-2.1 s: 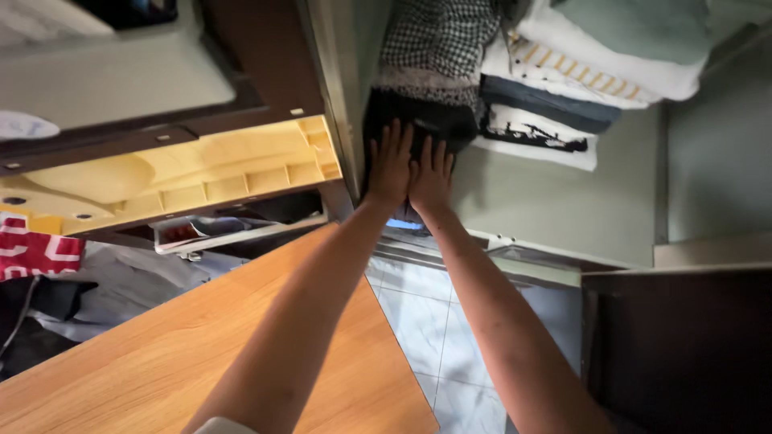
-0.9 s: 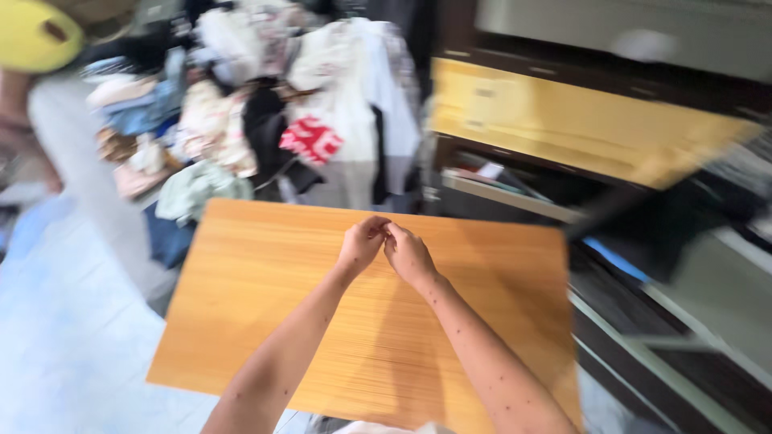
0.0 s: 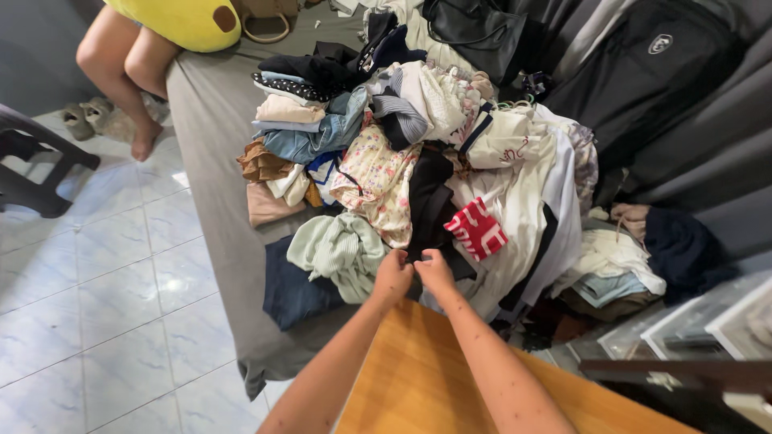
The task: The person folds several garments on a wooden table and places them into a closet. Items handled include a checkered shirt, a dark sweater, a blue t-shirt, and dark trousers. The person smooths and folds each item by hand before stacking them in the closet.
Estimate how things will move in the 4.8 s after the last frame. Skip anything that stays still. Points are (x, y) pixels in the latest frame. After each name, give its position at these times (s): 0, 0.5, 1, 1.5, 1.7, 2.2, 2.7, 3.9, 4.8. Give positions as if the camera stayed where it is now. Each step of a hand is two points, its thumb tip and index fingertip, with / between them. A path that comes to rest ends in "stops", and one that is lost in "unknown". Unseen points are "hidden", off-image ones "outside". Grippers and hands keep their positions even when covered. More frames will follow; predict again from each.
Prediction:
black skirt with ring buckle: (428, 199) (428, 199) (433, 185) (512, 307) (541, 368) outside outside outside outside
left hand: (409, 265)/(405, 253) (419, 232)/(420, 211) (406, 216)/(391, 200) (414, 238)/(436, 227) (443, 318)/(452, 304) outside (683, 331)/(668, 293) (522, 413)/(513, 364) outside
right hand: (418, 262)/(425, 252) (421, 223)/(446, 220) (457, 195)/(450, 190) (624, 355)/(593, 332) outside/(653, 426) outside outside outside outside/(566, 431)

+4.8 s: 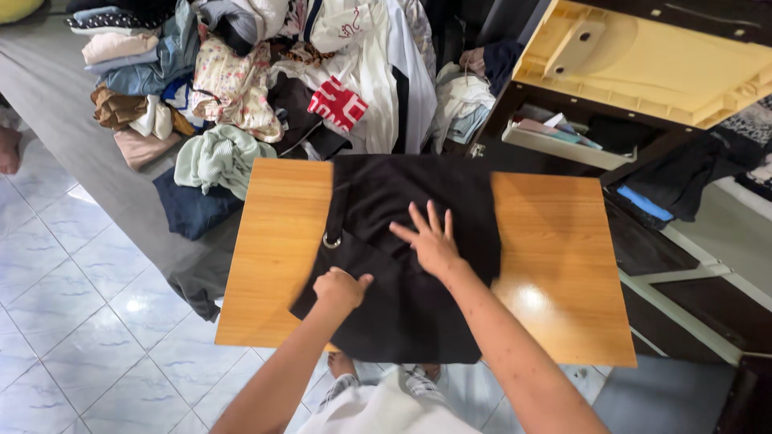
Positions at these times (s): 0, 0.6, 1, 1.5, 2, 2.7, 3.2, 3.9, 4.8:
black skirt with ring buckle: (408, 256) (416, 261) (417, 263) (417, 254) (414, 269) (409, 258) (401, 253) (424, 263) (422, 289)
left hand: (373, 277)/(333, 273) (348, 363)/(364, 310) (343, 345)/(343, 297) (329, 317)/(339, 299) (335, 294)/(333, 282) (329, 224)/(321, 222) (356, 238)/(342, 216) (398, 282)/(405, 256) (355, 325)/(390, 309)
right hand: (416, 246)/(394, 222) (432, 355)/(441, 318) (456, 367)/(444, 336) (493, 322)/(490, 313) (484, 292)/(499, 281) (480, 217)/(486, 216) (440, 221)/(450, 195) (436, 280)/(468, 268) (498, 314)/(463, 293)

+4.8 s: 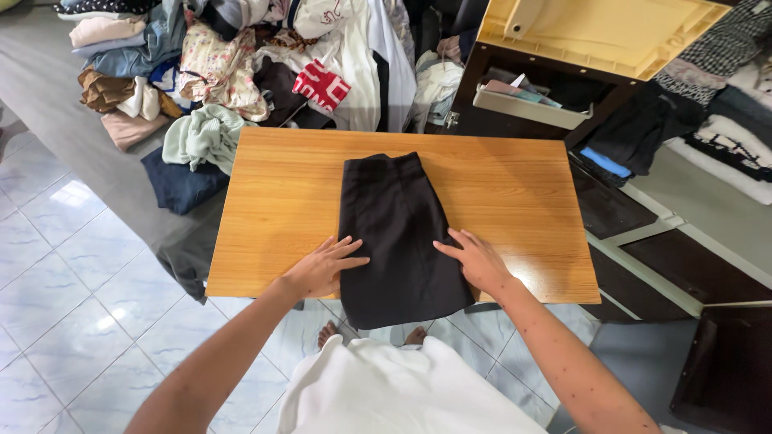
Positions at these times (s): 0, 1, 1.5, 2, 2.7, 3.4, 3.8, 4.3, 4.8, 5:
black skirt with ring buckle: (398, 241) (398, 215) (396, 174) (404, 203) (410, 210) (412, 205) (412, 208) stops
left hand: (335, 275)/(368, 259) (366, 221)/(330, 208) (345, 131)/(355, 133) (340, 230)/(355, 214) (359, 190)/(357, 192) (356, 184)/(355, 192) (363, 197)/(347, 195) (396, 202)/(395, 178) (380, 201)/(364, 193) (386, 200)/(375, 191)
right hand: (468, 262)/(436, 244) (441, 211)/(444, 223) (460, 143)/(456, 131) (472, 236)/(457, 233) (462, 219)/(465, 219) (472, 198)/(476, 202) (464, 193)/(469, 205) (409, 210)/(416, 187) (433, 217)/(458, 208) (441, 215)/(446, 217)

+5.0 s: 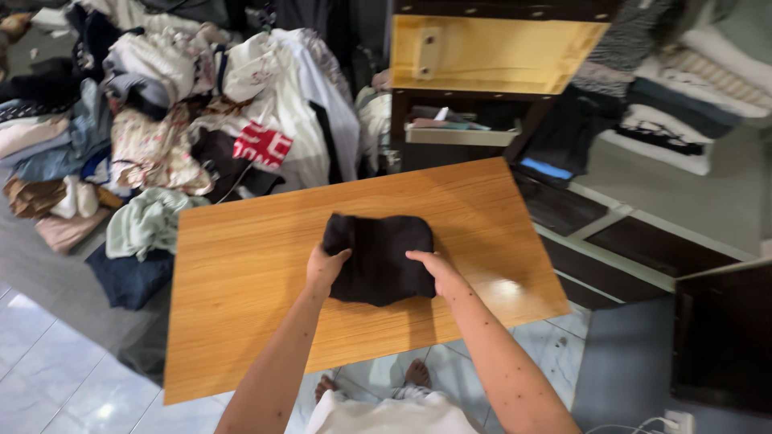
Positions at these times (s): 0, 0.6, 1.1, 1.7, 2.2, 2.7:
black skirt with ring buckle: (380, 258) (507, 231) (706, 139) outside outside outside
left hand: (350, 252)/(339, 244) (483, 200)/(474, 195) (686, 97)/(664, 87) outside outside outside
right hand: (409, 255)/(415, 255) (549, 240)/(543, 234) (751, 160)/(755, 143) outside outside outside

